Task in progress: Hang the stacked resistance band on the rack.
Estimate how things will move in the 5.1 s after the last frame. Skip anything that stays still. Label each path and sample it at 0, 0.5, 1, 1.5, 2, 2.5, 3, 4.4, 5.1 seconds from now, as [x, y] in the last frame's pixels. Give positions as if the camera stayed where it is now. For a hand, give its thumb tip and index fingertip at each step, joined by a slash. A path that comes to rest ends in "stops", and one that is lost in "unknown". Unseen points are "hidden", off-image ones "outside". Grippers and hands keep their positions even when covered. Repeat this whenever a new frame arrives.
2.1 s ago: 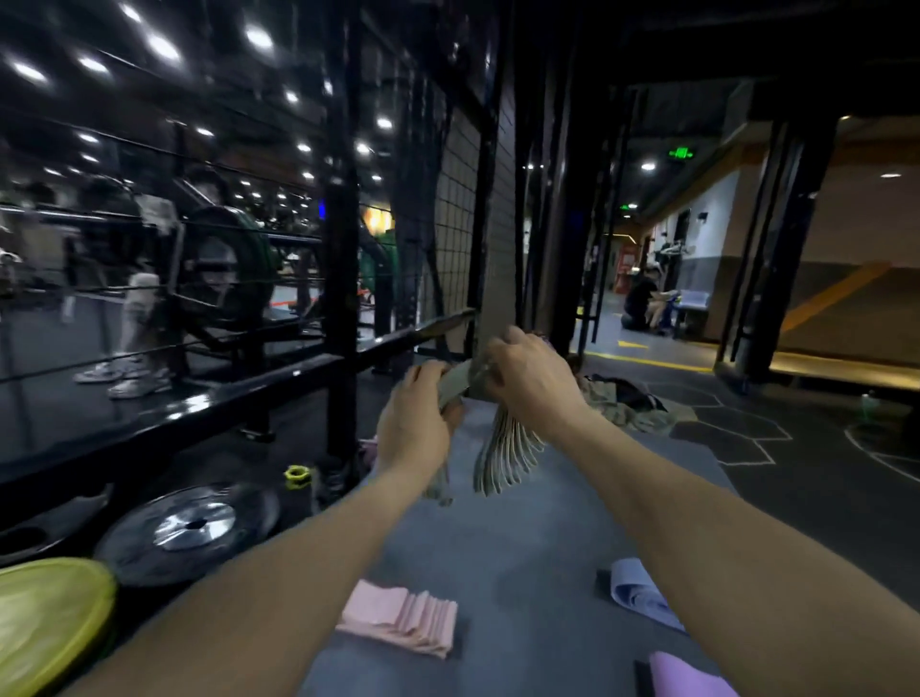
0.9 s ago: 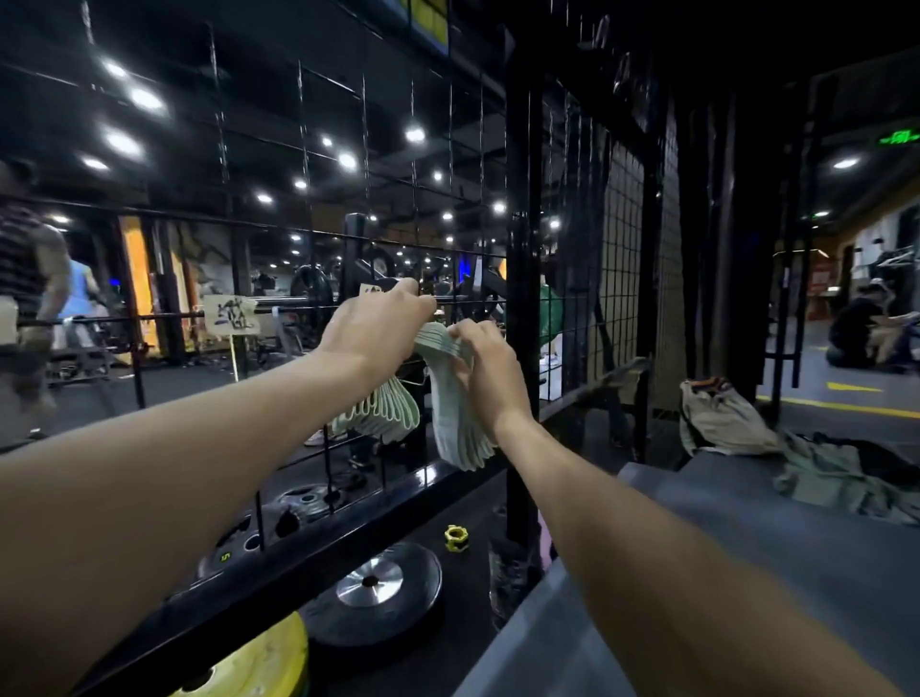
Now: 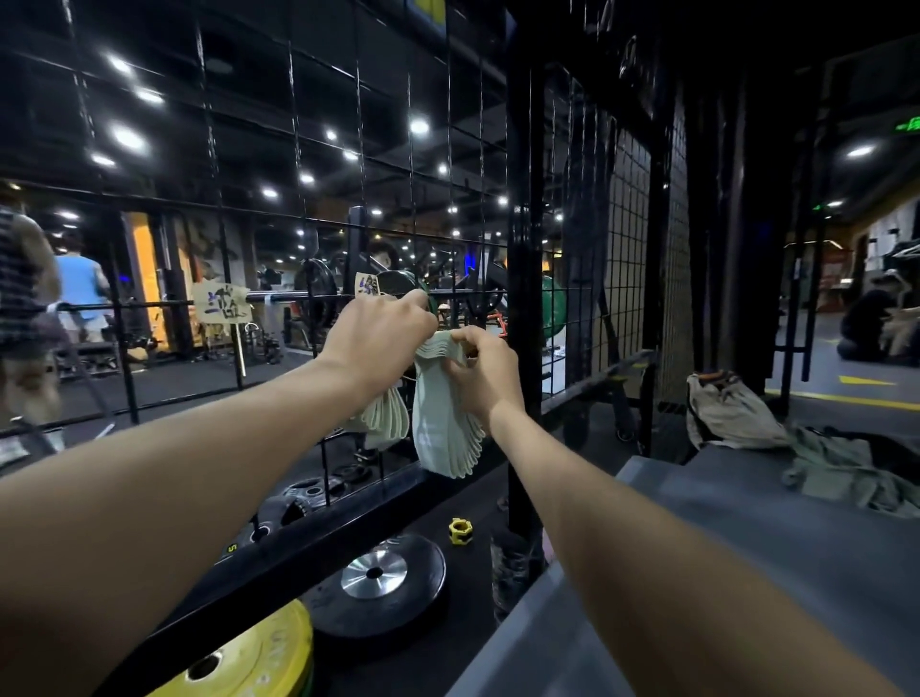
green resistance band stack: [434, 388] [429, 399] [431, 405] [423, 399] [415, 409] [417, 406] [420, 421] [429, 403] [407, 427]
left hand: [412, 329]/[417, 336] [408, 330]/[420, 333] [412, 320]/[420, 324] [411, 338]/[413, 329] [398, 364]/[395, 342] [387, 375]/[375, 345] [394, 384]/[370, 350] [422, 449]/[409, 402] outside
right hand: [436, 354]/[438, 343] [419, 372]/[422, 385] [422, 367]/[426, 370] [414, 363]/[424, 367] [407, 377]/[414, 379] [411, 368]/[408, 342] [415, 391]/[412, 350] [481, 462]/[484, 412] outside

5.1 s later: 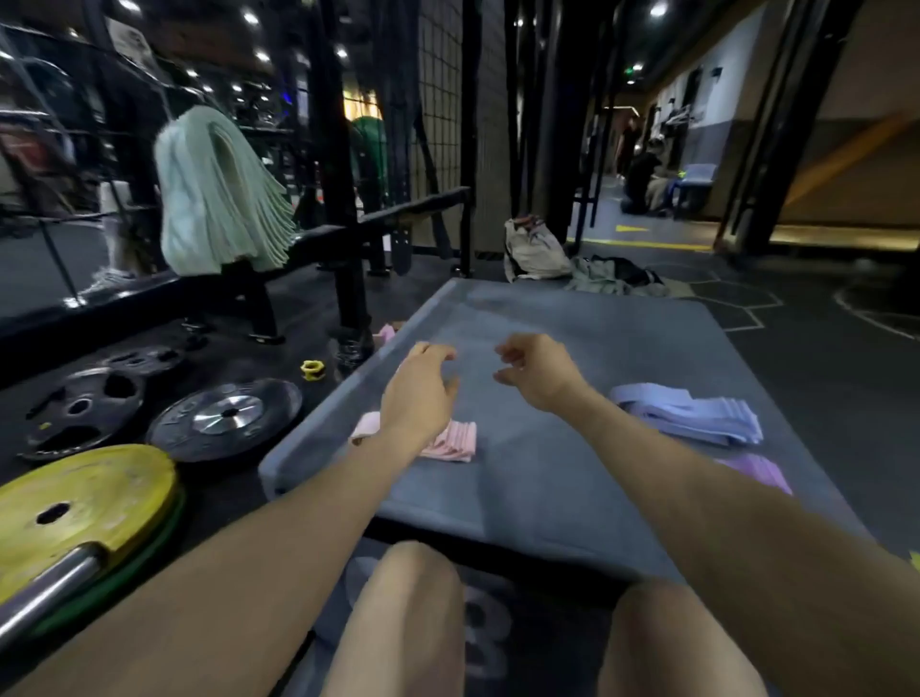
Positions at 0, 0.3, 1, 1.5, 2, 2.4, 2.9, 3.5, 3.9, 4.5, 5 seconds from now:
pink resistance band stack: [438, 438] [438, 438] [391, 433] [392, 433] [396, 429] [422, 432] [447, 431] [432, 423] [327, 365] [6, 255] outside
left hand: [452, 377]/[451, 352] [470, 424]/[474, 400] [363, 443]/[347, 409] [371, 443]/[356, 427] [370, 443]/[381, 424] [373, 442]/[379, 423] [380, 441]/[385, 423] [419, 395]/[407, 371] [324, 332]/[314, 300] outside outside
right hand: [494, 375]/[500, 352] [519, 423]/[522, 402] [405, 435]/[398, 412] [414, 440]/[413, 435] [395, 431]/[400, 410] [388, 429]/[394, 419] [399, 441]/[402, 437] [415, 371]/[415, 365] [335, 293]/[340, 298] outside outside

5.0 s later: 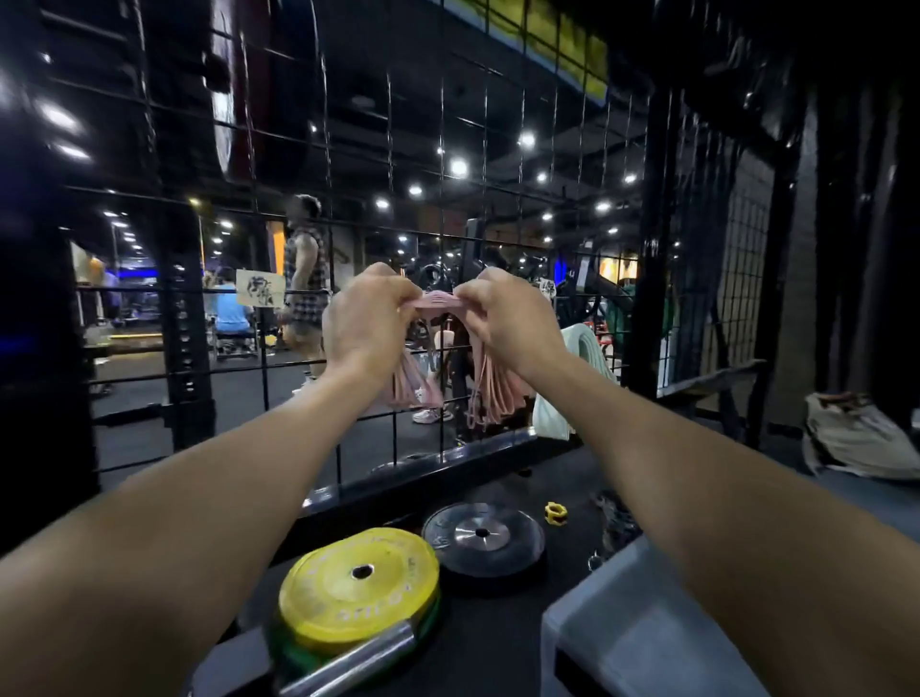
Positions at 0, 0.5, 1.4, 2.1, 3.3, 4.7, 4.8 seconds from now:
pink resistance band stack: [467, 359] [457, 389] [455, 406] [448, 415] [455, 413] hidden hidden
left hand: [421, 297]/[420, 283] [424, 342]/[421, 329] [421, 353]/[421, 358] [437, 334]/[423, 350] [429, 421]/[433, 362] outside outside
right hand: [461, 304]/[453, 294] [454, 343]/[450, 334] [461, 353]/[458, 359] [460, 346]/[460, 359] [467, 400]/[454, 387] outside outside

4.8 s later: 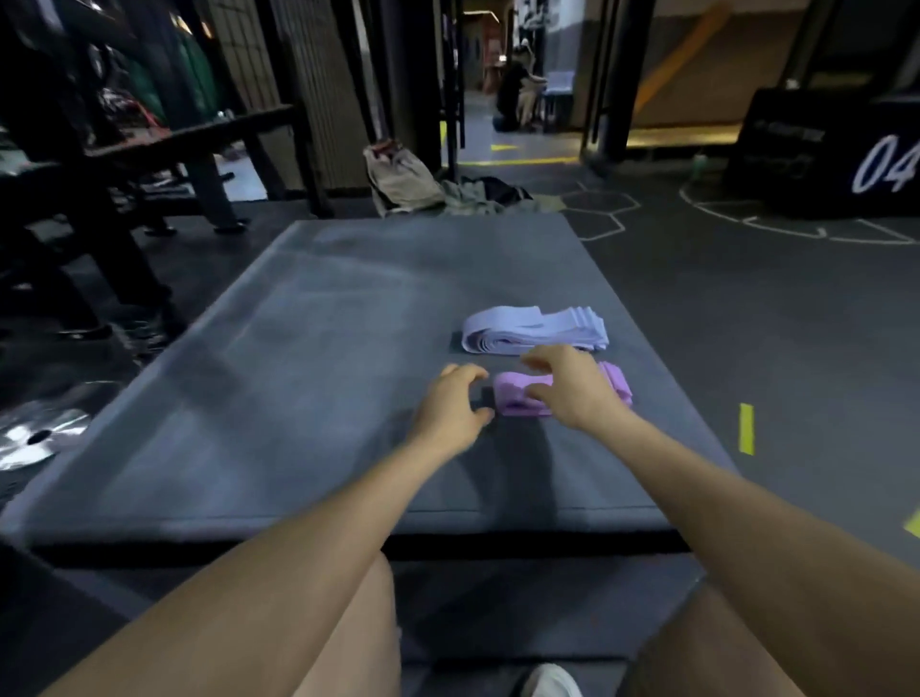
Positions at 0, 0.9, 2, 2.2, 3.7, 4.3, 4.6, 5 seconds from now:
purple resistance band stack: [539, 392] [562, 389] [261, 385] outside hidden hidden hidden hidden
left hand: [490, 412]/[483, 375] [508, 405]/[506, 386] [253, 300]/[242, 268] outside unknown
right hand: [533, 387]/[526, 361] [537, 389]/[519, 369] [246, 261]/[233, 251] outside unknown

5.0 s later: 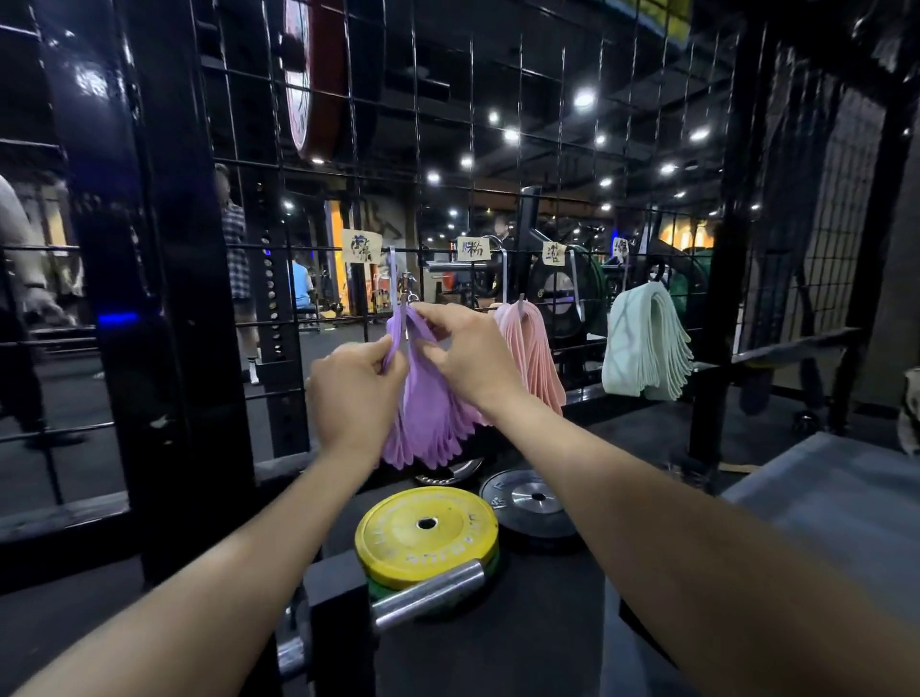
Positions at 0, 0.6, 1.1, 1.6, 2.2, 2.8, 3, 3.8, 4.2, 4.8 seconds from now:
purple resistance band stack: [421, 391] [441, 385] [426, 390] [436, 406] stops
left hand: [401, 348]/[395, 346] [426, 352]/[426, 341] [411, 385]/[402, 348] [520, 385]/[520, 352] outside outside outside outside outside outside
right hand: [415, 340]/[402, 312] [441, 337]/[424, 319] [430, 382]/[420, 326] [562, 396]/[551, 357] outside outside outside outside outside outside

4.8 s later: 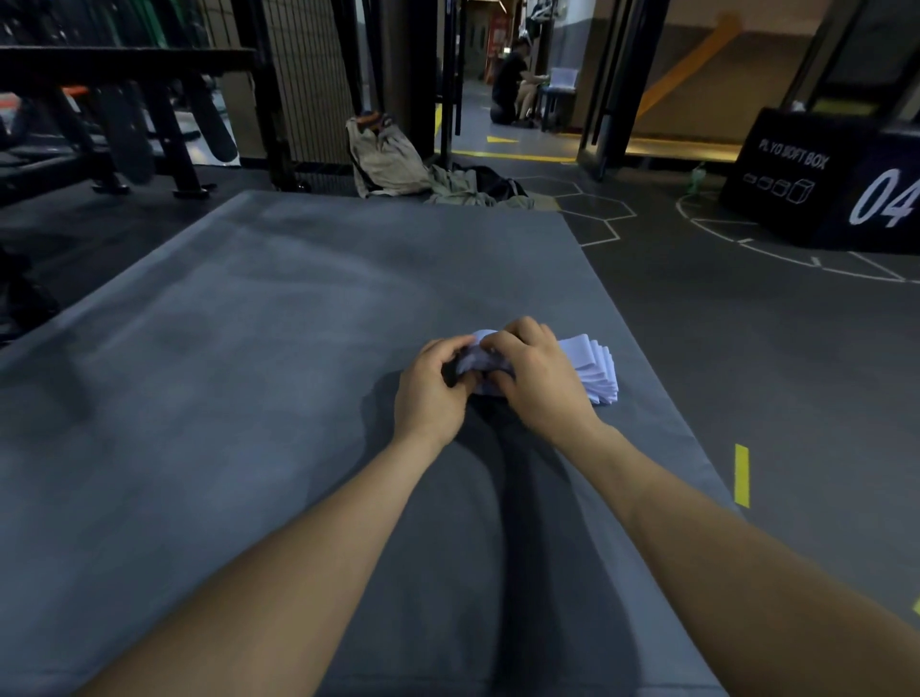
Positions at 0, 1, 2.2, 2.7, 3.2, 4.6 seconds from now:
blue resistance band stack: [539, 368] [498, 348] hidden hidden hidden hidden
left hand: [469, 374]/[478, 338] [484, 291]/[476, 243] unknown
right hand: [498, 370]/[490, 346] [518, 291]/[516, 275] outside unknown

